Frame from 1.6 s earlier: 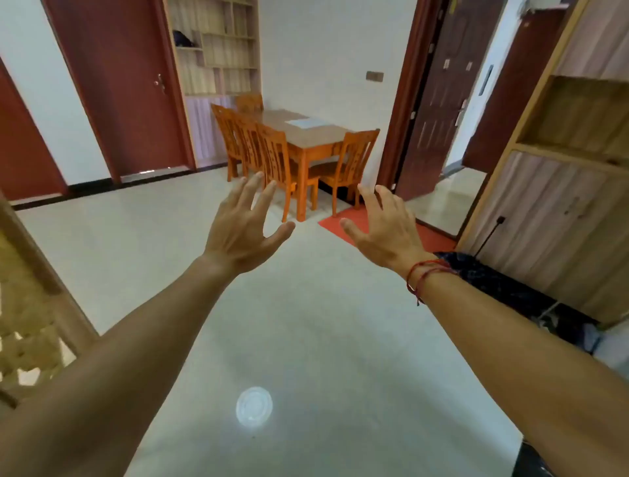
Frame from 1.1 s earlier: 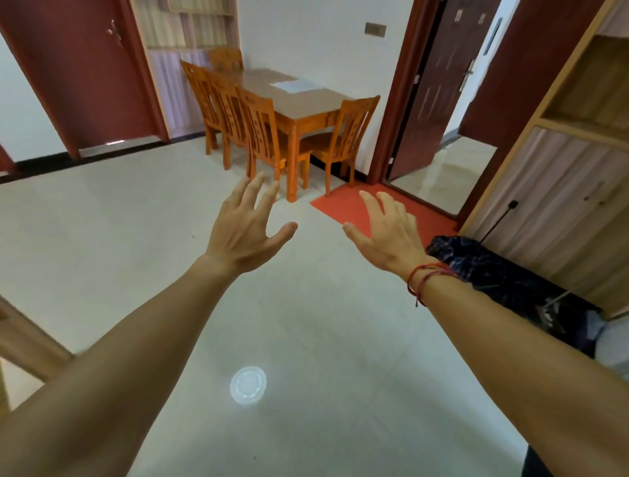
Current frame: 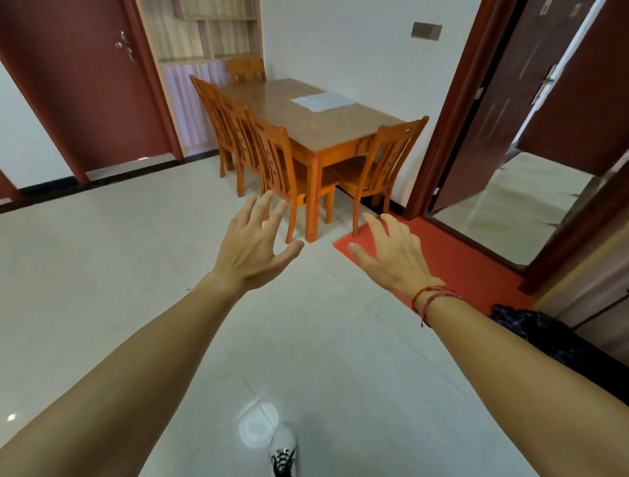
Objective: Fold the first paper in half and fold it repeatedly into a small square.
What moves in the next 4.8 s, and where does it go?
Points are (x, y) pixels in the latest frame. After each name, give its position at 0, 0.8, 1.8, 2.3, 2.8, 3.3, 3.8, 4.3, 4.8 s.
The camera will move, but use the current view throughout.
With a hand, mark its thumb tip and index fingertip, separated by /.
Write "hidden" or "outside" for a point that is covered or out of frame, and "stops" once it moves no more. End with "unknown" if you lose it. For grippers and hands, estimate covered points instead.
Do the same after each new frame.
left hand: (301, 237)/(281, 201) (299, 143)/(289, 127) (315, 100)/(308, 90) (315, 87)/(310, 80) (319, 86)/(312, 82) (317, 89)/(312, 83) (314, 95)/(309, 91) (315, 107)/(311, 102) (315, 109)/(314, 107)
right hand: (353, 241)/(367, 214) (332, 151)/(342, 136) (335, 107)/(342, 100) (333, 93)/(339, 87) (334, 90)/(338, 85) (331, 89)/(334, 84) (324, 96)/(329, 93) (322, 107)/(325, 104) (319, 110)/(322, 106)

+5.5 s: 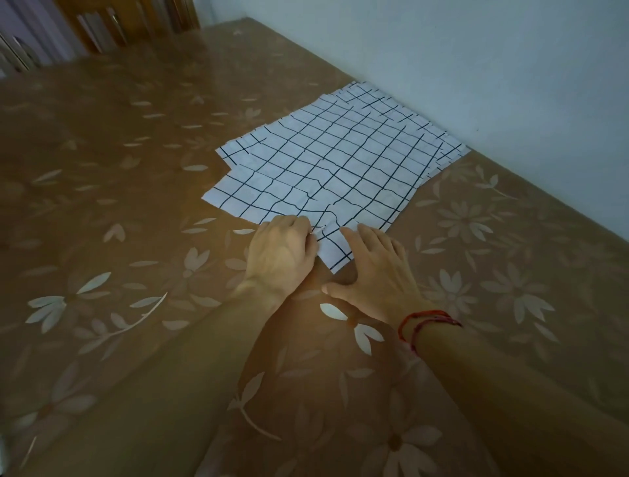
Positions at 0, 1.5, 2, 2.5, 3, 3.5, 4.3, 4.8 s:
white grid-patterned paper sheet: (329, 177) (398, 436) outside (342, 465) (344, 436) (342, 449) (306, 467) (309, 458)
left hand: (308, 234)/(302, 240) outside outside outside/(167, 455) outside/(170, 421) outside/(165, 469) outside outside
right hand: (325, 282)/(343, 226) outside outside outside (479, 437)/(486, 429) outside outside outside

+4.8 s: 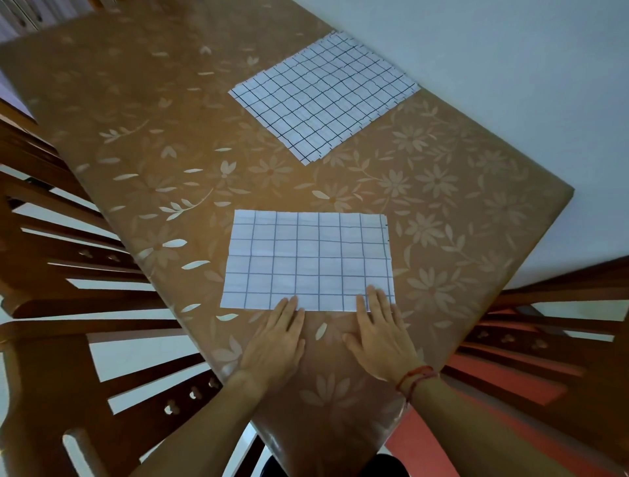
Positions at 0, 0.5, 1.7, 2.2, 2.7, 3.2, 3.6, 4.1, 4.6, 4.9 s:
white grid-patterned paper sheet: (310, 261) (310, 261) (308, 261) (310, 260) (311, 260) (314, 259) (335, 249) (328, 266) (330, 311) (324, 308)
left hand: (299, 341)/(296, 319) (282, 332)/(281, 304) (303, 286)/(299, 252) (308, 283)/(308, 251) (308, 284)/(308, 252) (307, 282)/(307, 248) (320, 304)/(322, 261) (290, 318)/(304, 286) (276, 355)/(300, 326) (279, 367)/(285, 338)
right hand: (346, 331)/(361, 293) (292, 347)/(304, 304) (377, 290)/(389, 283) (384, 245)/(381, 256) (384, 239)/(390, 246) (378, 252)/(384, 256) (389, 273)/(396, 276) (376, 343)/(373, 338) (389, 321)/(372, 307) (392, 334)/(384, 332)

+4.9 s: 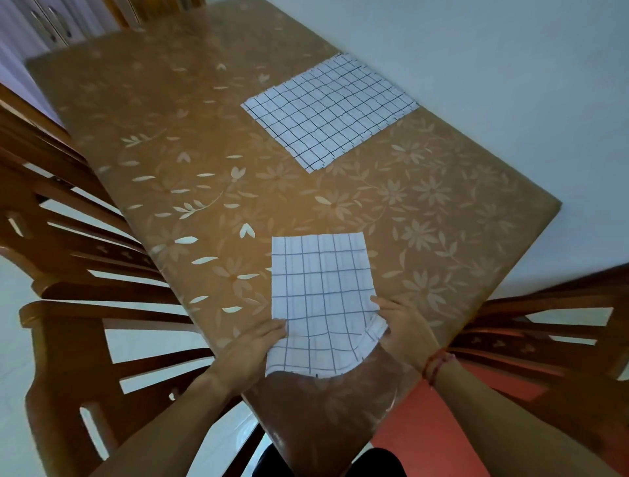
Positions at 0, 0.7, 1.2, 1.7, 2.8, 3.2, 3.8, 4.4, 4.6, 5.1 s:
white grid-patterned paper sheet: (322, 303) (322, 275) (322, 268) (322, 268) (322, 272) (321, 271) (324, 269) (331, 265) (331, 260) (324, 272)
left hand: (279, 356)/(285, 330) (279, 296)/(279, 277) (280, 292)/(272, 267) (279, 297)/(275, 255) (282, 302)/(276, 254) (283, 301)/(277, 254) (282, 301)/(276, 253) (288, 292)/(282, 250) (312, 302)/(310, 259) (314, 311)/(311, 283)
right hand: (385, 329)/(378, 328) (370, 281)/(371, 287) (366, 270)/(371, 271) (320, 288)/(327, 261) (349, 331)/(372, 302) (358, 277)/(367, 269) (358, 246)/(366, 260) (365, 266)/(372, 277) (361, 278)/(369, 284) (351, 319)/(354, 310)

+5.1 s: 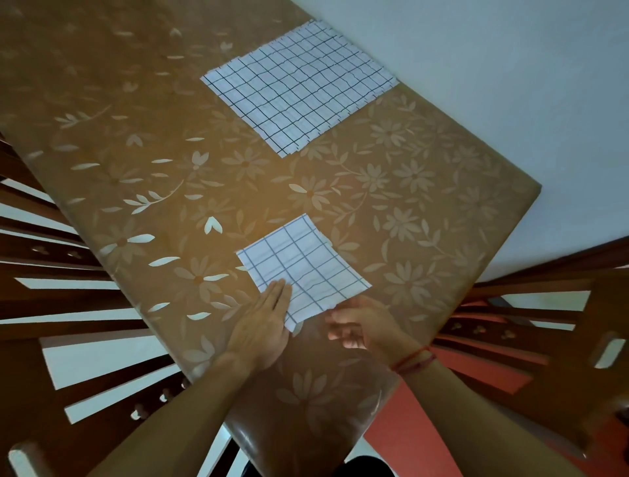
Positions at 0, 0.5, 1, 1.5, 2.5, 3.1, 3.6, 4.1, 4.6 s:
white grid-patterned paper sheet: (301, 270) (303, 302) (301, 303) (297, 288) stops
left hand: (291, 315)/(287, 282) (279, 347)/(287, 308) (261, 337)/(265, 330) (256, 310)/(252, 288) (256, 309)/(247, 277) stops
right hand: (332, 322)/(335, 311) (344, 321)/(340, 295) (345, 330)/(339, 317) (333, 285)/(341, 295) (262, 304)/(262, 271) (298, 304)/(306, 266) (339, 299)/(327, 259) (320, 282)/(310, 244) (306, 278)/(304, 256)

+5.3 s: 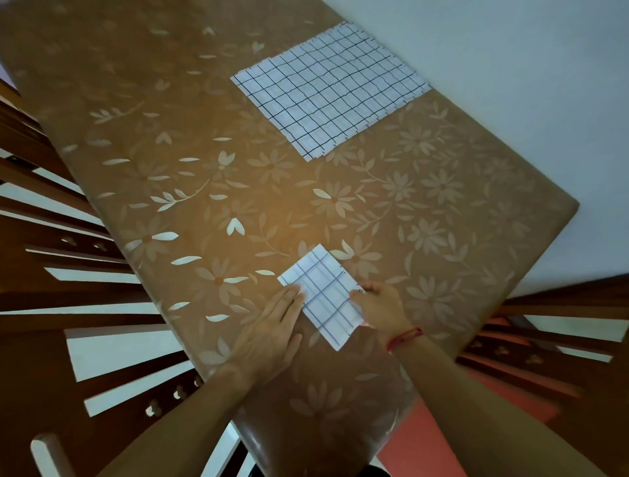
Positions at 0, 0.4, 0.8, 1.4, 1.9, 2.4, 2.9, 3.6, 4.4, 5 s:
white grid-patterned paper sheet: (326, 296) (322, 308) (323, 320) (320, 316) (319, 303) (320, 302) (323, 301) (317, 303) (320, 306) (346, 301)
left hand: (299, 329)/(300, 291) (302, 343)/(298, 319) (299, 353)/(298, 332) (292, 339)/(293, 325) (291, 312)/(287, 295) (289, 312)/(289, 289) (288, 317)/(287, 289) (289, 314)/(287, 290) (295, 303)/(301, 280) (322, 302)/(313, 293)
right hand: (353, 296)/(349, 293) (340, 324)/(342, 319) (361, 351)/(359, 327) (349, 337)/(340, 313) (337, 312)/(347, 278) (341, 311)/(350, 278) (298, 312)/(293, 281) (342, 312)/(340, 284) (334, 308)/(333, 283) (370, 315)/(370, 314)

